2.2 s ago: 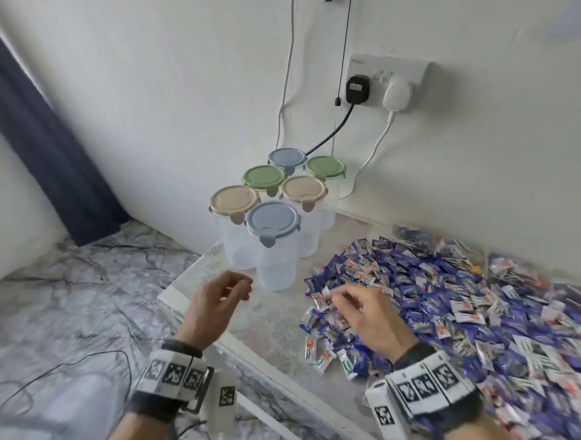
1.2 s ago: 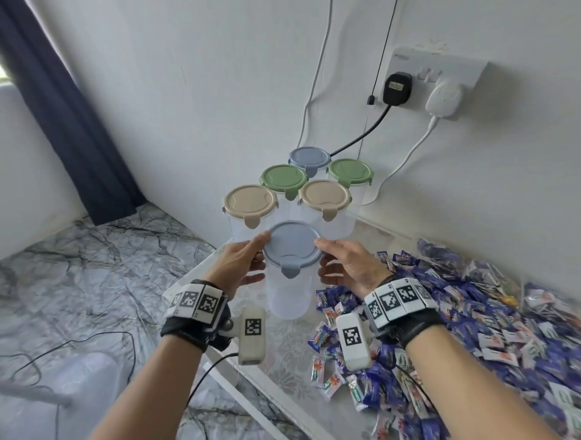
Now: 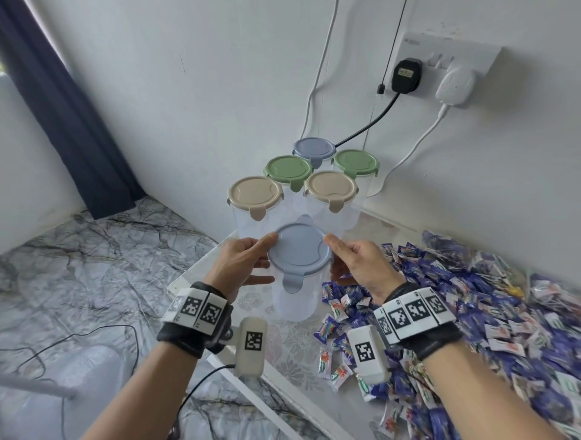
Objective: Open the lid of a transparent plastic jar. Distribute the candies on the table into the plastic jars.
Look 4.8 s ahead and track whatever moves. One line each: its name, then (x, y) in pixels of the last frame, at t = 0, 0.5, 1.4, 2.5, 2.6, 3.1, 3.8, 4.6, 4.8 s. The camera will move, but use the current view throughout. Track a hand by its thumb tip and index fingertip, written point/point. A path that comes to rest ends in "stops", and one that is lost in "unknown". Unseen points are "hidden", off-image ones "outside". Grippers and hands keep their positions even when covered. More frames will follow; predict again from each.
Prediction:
blue plastic jar lid: (300, 248) (297, 245) (207, 278) (229, 295) stops
transparent plastic jar: (297, 288) (295, 287) (298, 272) stops
left hand: (276, 232)/(275, 249) (267, 222)/(264, 241) (175, 271)/(174, 269) (234, 320)/(238, 320) (269, 342)/(272, 342) (455, 347)/(449, 337) (466, 364)/(460, 312) (455, 338)/(457, 320) (452, 327)/(453, 316)
right hand: (326, 235)/(328, 263) (325, 232)/(335, 257) (240, 287)/(241, 287) (303, 333)/(302, 327) (344, 338)/(341, 331) (556, 397)/(560, 378) (532, 393)/(545, 358) (561, 387)/(549, 358) (562, 381)/(559, 361)

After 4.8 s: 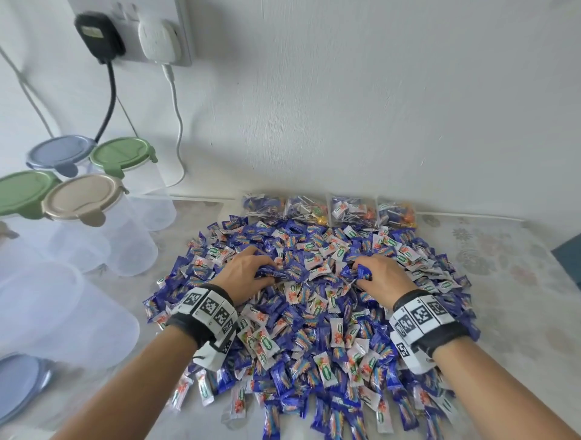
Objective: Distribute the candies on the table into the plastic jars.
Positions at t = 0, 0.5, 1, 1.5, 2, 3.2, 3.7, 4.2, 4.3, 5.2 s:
handful of blue wrapped candies: (269, 272) (255, 256) (230, 251) (72, 223) (22, 281) hidden hidden hidden hidden hidden
handful of blue wrapped candies: (361, 272) (360, 257) (339, 251) (231, 222) (161, 225) (2, 283) (11, 304) hidden hidden hidden
left hand: (274, 280)/(276, 269) (265, 260)/(266, 252) (240, 257)/(244, 248) (92, 243)/(100, 226) (41, 297)/(50, 276) (75, 340)/(15, 283) (73, 339)/(24, 283) (79, 355)/(28, 303) (81, 366)/(46, 333) (265, 327)/(249, 266)
right hand: (357, 279)/(355, 263) (353, 265)/(351, 251) (329, 261)/(325, 250) (219, 243)/(214, 237) (153, 245)/(145, 240) (2, 301)/outside (21, 323)/outside (12, 277)/(17, 271) (65, 259)/(69, 255) (349, 307)/(363, 253)

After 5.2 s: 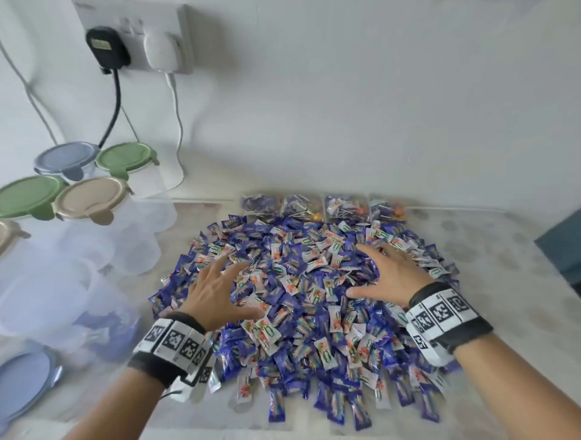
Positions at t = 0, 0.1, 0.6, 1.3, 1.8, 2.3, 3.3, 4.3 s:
handful of white and blue candies: hidden hidden hidden (250, 280) (242, 268) (233, 259) (20, 265) hidden
handful of blue and green-label candies: hidden hidden hidden (358, 267) (365, 256) (361, 253) (203, 214) (127, 230)
left hand: (267, 314)/(249, 260) (271, 317)/(253, 257) (263, 299)/(256, 267) (260, 288)/(256, 270) (249, 274)/(248, 268) (241, 266)/(241, 259) (31, 271)/(38, 261) (12, 288)/(11, 257)
right hand: (345, 293)/(356, 244) (348, 304)/(357, 249) (341, 295)/(339, 263) (355, 272)/(348, 256) (357, 263)/(355, 243) (352, 259)/(349, 241) (174, 232)/(170, 225) (88, 248)/(78, 242)

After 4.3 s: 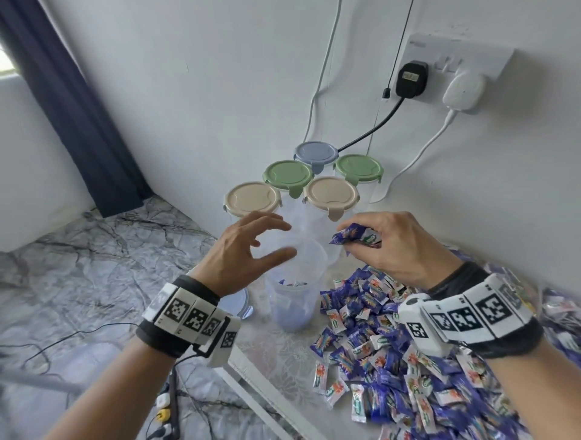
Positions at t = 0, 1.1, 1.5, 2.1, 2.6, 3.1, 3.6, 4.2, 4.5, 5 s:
transparent plastic jar: (294, 285) (294, 285) (294, 285) (294, 285) (310, 278) stops
handful of blue and green-label candies: (357, 236) (292, 281) (292, 281) hidden hidden hidden hidden hidden hidden hidden
left hand: (294, 251)/(292, 225) (301, 303)/(281, 243) (293, 323)/(269, 299) (334, 324)/(318, 357) (318, 318)/(283, 293) (335, 345)/(307, 353) (456, 403)/(452, 322) (443, 370)/(463, 327) (444, 363)/(469, 333) (452, 345)/(458, 330)
right hand: (344, 244)/(338, 236) (277, 259)/(270, 252) (340, 249)/(337, 245) (532, 357)/(526, 345) (566, 398)/(553, 381) (569, 405)/(557, 387) outside (556, 427)/(548, 369) (562, 419)/(541, 380) (580, 405)/(564, 375)

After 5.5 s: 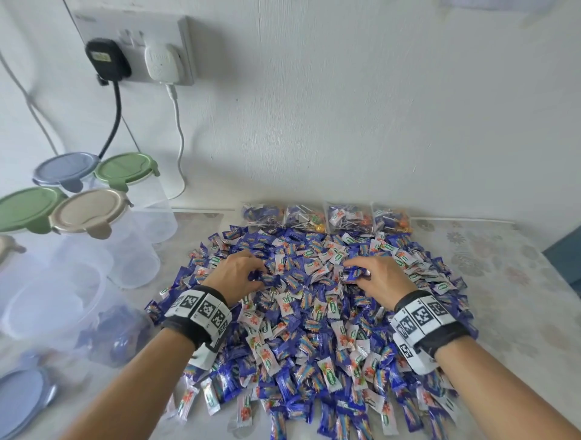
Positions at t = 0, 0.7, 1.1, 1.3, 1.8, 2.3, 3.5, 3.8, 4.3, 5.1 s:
handful of blue wrapped candies: (259, 276) (274, 282) (261, 268) (248, 260) (105, 256) (64, 288) hidden hidden hidden hidden
handful of blue wrapped candies: (354, 273) (349, 281) (351, 273) (342, 261) (222, 238) (154, 250) (69, 305) (70, 316) (70, 316) hidden
left hand: (266, 284)/(264, 273) (279, 291)/(283, 272) (267, 276)/(267, 262) (254, 270)/(254, 259) (118, 272)/(116, 256) (73, 302)/(80, 279) (86, 337)/(27, 278) (86, 337)/(25, 278) (103, 374)/(74, 378) (270, 347)/(259, 283)
right hand: (359, 278)/(344, 264) (355, 284)/(335, 273) (353, 275)/(340, 265) (343, 267)/(325, 255) (212, 250)/(194, 239) (146, 260)/(120, 250) (67, 301)/(20, 309) (59, 299)/(7, 309) (130, 264)/(115, 257) (335, 339)/(337, 277)

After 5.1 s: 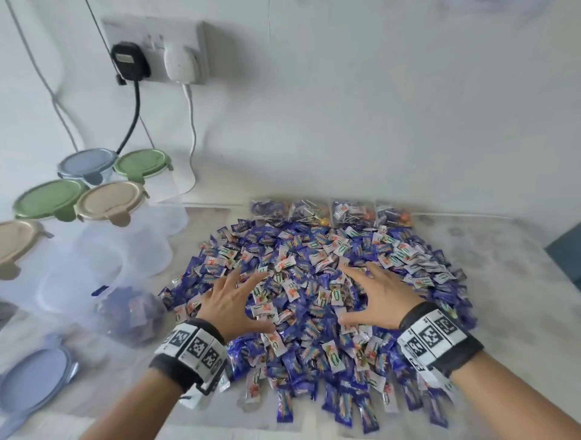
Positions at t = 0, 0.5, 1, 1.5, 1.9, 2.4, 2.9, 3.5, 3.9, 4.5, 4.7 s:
handful of white wrapped candies: hidden hidden (261, 288) (251, 276) (243, 263) (185, 222) (55, 255) (86, 294) (86, 294) hidden hidden
handful of blue and white candies: hidden hidden (347, 282) (351, 275) (332, 257) (277, 233) (189, 233) (172, 236) (129, 222) (54, 266) (67, 273)
left hand: (277, 330)/(266, 271) (275, 315)/(272, 274) (268, 298)/(269, 276) (255, 282)/(258, 270) (250, 272)/(251, 259) (192, 234)/(190, 217) (74, 262)/(69, 246) (89, 275)/(95, 258) (81, 295)/(38, 251) (102, 313)/(9, 258) (103, 314)/(14, 257)
right hand: (338, 322)/(341, 265) (341, 304)/(331, 274) (347, 284)/(340, 271) (348, 277)/(344, 262) (330, 260)/(327, 246) (267, 242)/(263, 238) (186, 245)/(176, 238) (170, 249)/(156, 232) (127, 236)/(115, 221) (65, 277)/(63, 274) (77, 288)/(71, 283)

